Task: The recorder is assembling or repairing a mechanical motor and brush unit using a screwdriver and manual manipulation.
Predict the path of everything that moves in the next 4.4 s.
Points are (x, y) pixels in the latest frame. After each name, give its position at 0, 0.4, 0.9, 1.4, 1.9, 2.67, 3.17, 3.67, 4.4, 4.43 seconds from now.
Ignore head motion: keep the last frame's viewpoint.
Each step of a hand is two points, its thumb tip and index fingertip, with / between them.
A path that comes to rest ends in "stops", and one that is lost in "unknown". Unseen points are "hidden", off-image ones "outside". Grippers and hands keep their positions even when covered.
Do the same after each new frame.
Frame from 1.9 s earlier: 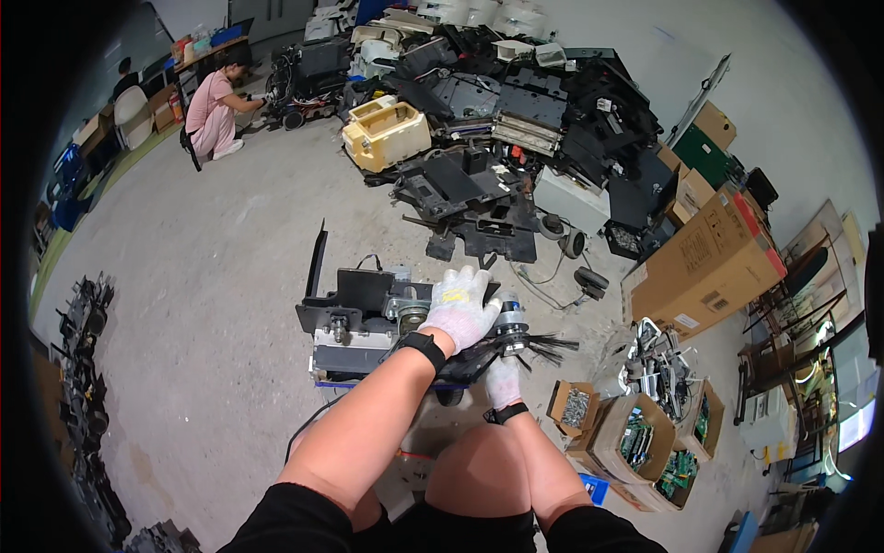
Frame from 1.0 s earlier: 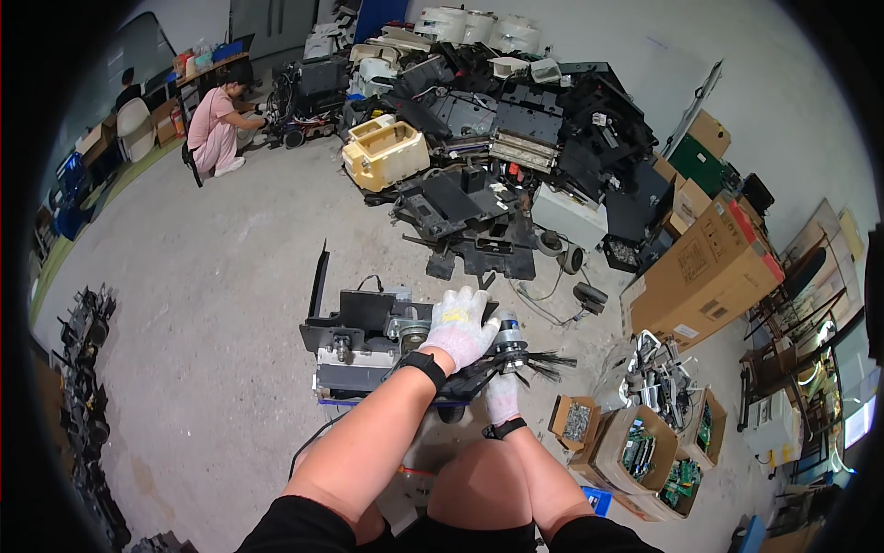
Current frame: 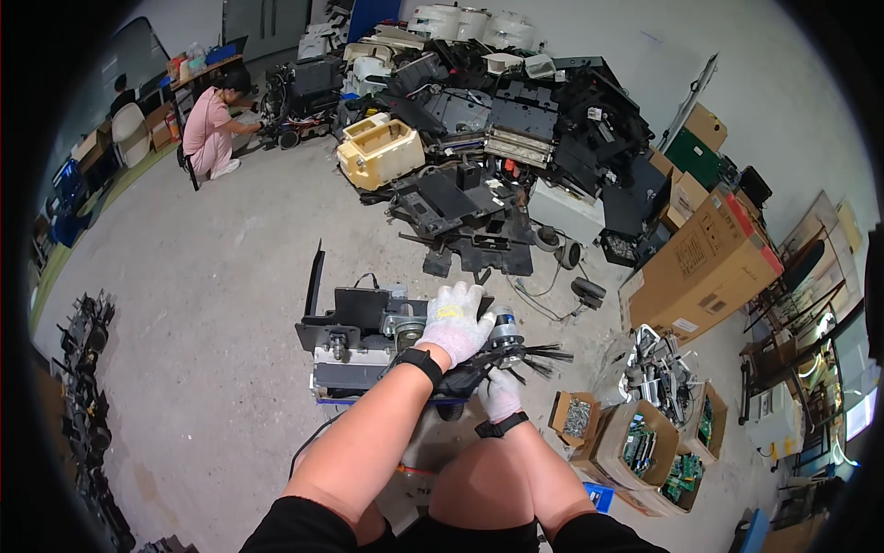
left hand: (487, 317)/(477, 292) (489, 317)/(479, 291) (490, 318)/(479, 292) (488, 319)/(479, 295) (485, 318)/(477, 296) (484, 320)/(476, 296) (480, 301)/(468, 277) (479, 338)/(474, 338) (482, 371)/(484, 371) (482, 373)/(486, 372)
right hand: (480, 375)/(476, 370) (483, 369)/(482, 370) (496, 362)/(488, 359) (488, 363)/(480, 362) (498, 359)/(501, 359) (512, 369)/(513, 360) (482, 406)/(487, 420) (491, 390)/(486, 404) stops

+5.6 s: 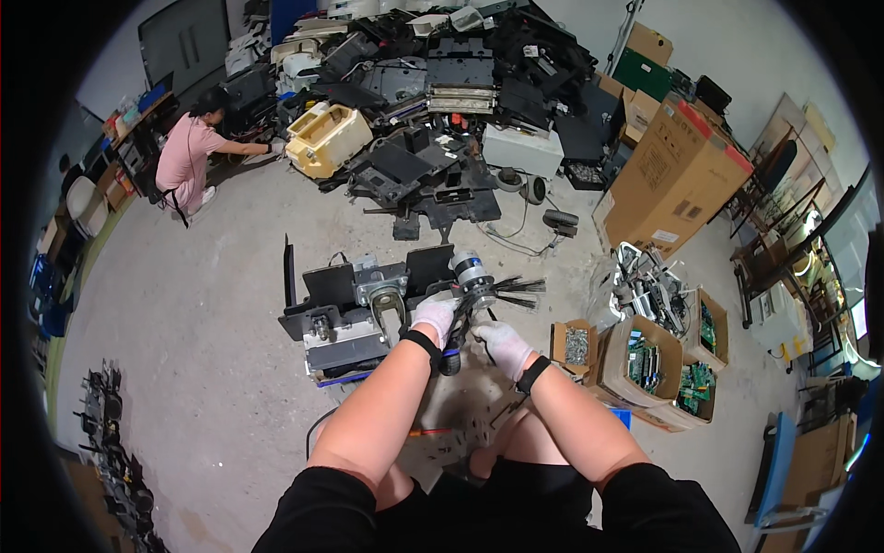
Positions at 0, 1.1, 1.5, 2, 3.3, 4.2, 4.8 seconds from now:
right hand: (474, 329)/(470, 336) (474, 336)/(472, 342) (474, 331)/(473, 327) (474, 327)/(468, 328) (477, 314)/(470, 316) stops

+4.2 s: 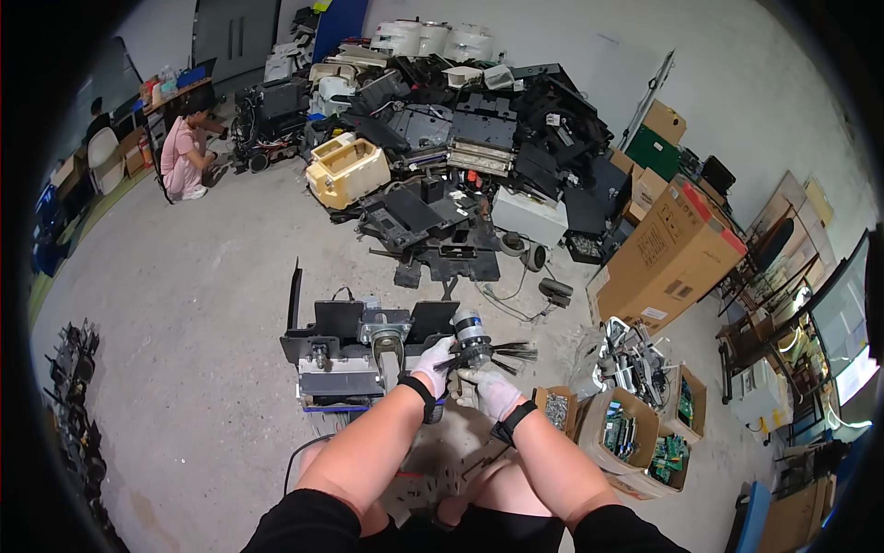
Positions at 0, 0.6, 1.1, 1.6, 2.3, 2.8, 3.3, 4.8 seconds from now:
left hand: (456, 334)/(470, 340) (461, 337)/(472, 341) (453, 344)/(460, 345) (457, 346)/(462, 344) (442, 330)/(450, 340) (443, 331)/(454, 343) (450, 327)/(458, 343) (448, 328)/(468, 332)
right hand: (461, 370)/(457, 372) (465, 370)/(463, 371) (464, 367)/(457, 371) (465, 366)/(458, 369) (509, 366)/(509, 366) (505, 373)/(504, 375) (504, 365)/(498, 363) (485, 367)/(480, 372)

